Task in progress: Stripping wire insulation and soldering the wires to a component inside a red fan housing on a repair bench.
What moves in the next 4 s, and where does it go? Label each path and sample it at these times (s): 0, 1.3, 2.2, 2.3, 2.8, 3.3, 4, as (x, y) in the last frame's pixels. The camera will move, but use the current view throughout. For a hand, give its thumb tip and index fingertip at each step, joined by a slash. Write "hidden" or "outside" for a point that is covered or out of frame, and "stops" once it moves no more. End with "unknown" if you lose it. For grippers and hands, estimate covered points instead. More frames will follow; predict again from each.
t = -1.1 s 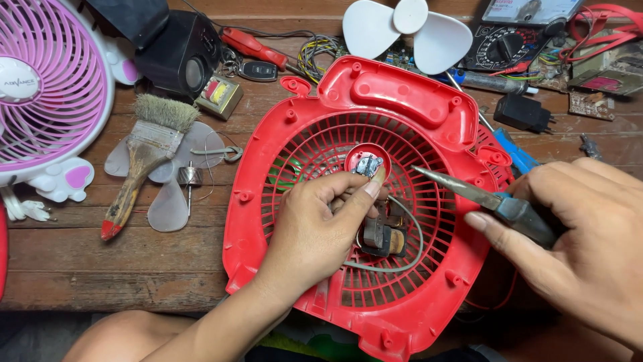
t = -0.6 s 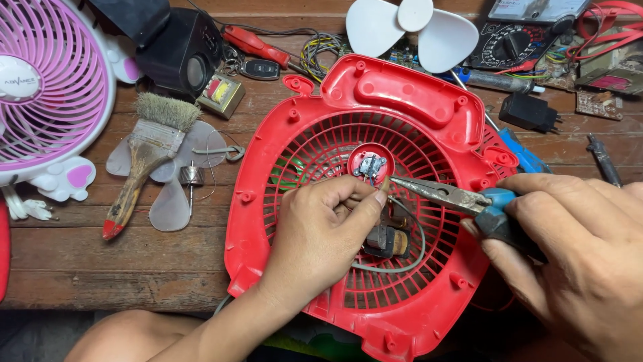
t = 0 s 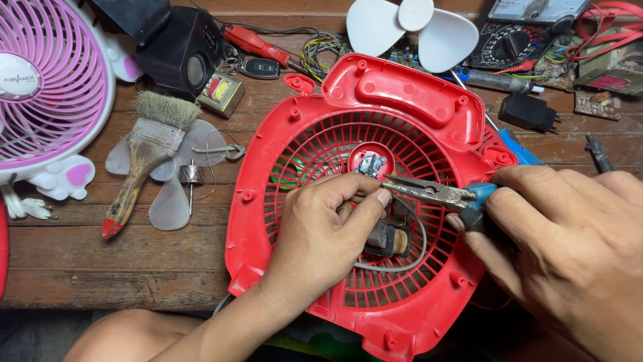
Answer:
needle-nose pliers with blue and black handles: (468, 199) (577, 212) (499, 271) (495, 275) (523, 268) stops
grey electrical wire: (424, 240) (424, 239) (422, 240) (423, 241) (423, 245) (349, 273) (364, 271)
left hand: (383, 195)/(387, 207) (370, 175)/(356, 184) (377, 206)/(365, 215) (382, 207)/(369, 215) (389, 201)/(372, 216) (359, 177)/(355, 188) (349, 174)/(362, 196)
right hand: (463, 220)/(495, 215) (556, 230)/(599, 256) (487, 285)/(514, 265) (484, 291)/(500, 260) (464, 236)/(478, 203) (359, 216)/(387, 177) (377, 192)/(373, 185)

